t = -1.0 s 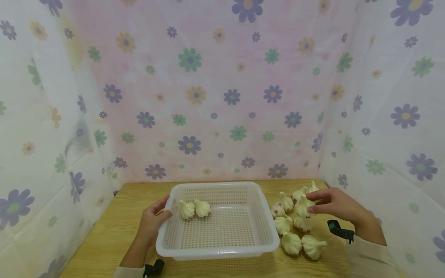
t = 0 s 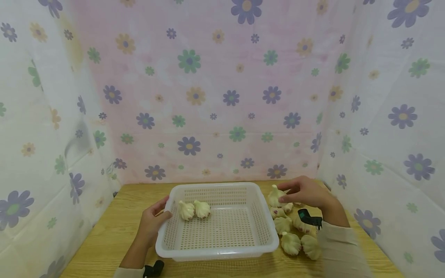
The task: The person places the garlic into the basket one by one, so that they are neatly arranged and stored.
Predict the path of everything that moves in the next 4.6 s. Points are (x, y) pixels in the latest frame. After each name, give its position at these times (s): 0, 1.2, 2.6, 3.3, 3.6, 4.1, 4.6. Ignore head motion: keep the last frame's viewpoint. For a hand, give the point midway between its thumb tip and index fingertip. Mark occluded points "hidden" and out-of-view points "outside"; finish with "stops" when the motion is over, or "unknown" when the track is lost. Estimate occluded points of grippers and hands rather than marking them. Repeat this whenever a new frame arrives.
white garlic bulb: (276, 198) (244, 198) (221, 202) (220, 207) stops
right hand: (283, 194) (249, 194) (225, 200) (225, 205) stops

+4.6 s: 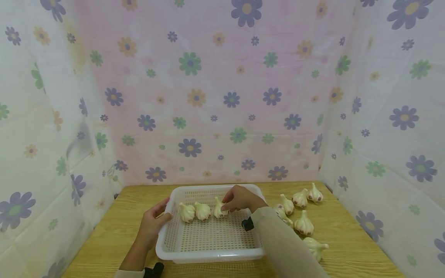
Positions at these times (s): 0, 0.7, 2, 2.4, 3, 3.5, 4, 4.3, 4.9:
right hand: (226, 207) (227, 205) (301, 197) (315, 203) (315, 214) (314, 218) (313, 220) (313, 221) (316, 216)

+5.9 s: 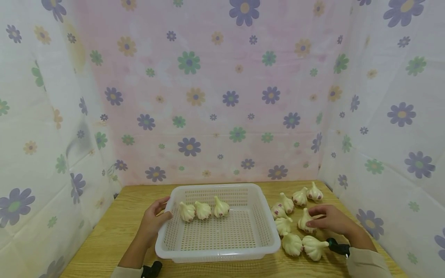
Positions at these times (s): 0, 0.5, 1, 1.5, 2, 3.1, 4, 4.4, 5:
white garlic bulb: (307, 222) (307, 219) (308, 210) (296, 201) (283, 196) (252, 194) (239, 202) (239, 204) (237, 207)
right hand: (313, 218) (314, 214) (314, 204) (302, 193) (287, 188) (256, 187) (243, 195) (242, 196) (241, 200)

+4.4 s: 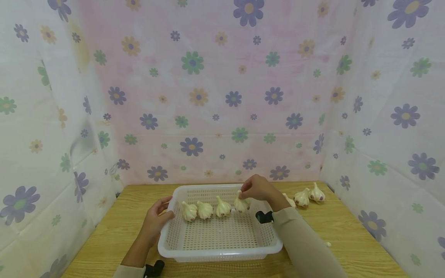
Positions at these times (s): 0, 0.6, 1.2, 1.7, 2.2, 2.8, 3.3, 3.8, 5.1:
right hand: (244, 196) (243, 200) (243, 202) (242, 203) (242, 202) (245, 195) (253, 191) (271, 195) (325, 227)

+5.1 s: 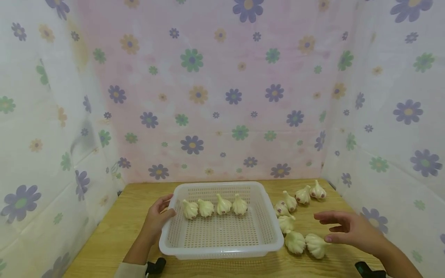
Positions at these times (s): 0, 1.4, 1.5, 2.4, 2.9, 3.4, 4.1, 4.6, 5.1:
white garlic bulb: (316, 246) hidden hidden (310, 227) (309, 219) (306, 205) (294, 194) (280, 187) (264, 184)

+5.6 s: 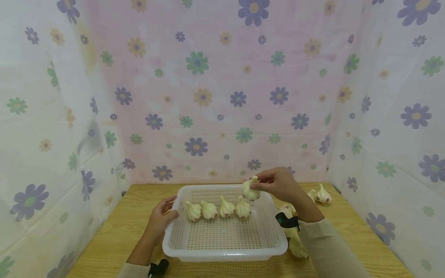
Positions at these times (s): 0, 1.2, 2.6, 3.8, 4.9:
white garlic bulb: (251, 190) (217, 209) (197, 223) (191, 225) (190, 223)
right hand: (256, 185) (219, 206) (198, 218) (195, 225) (196, 223)

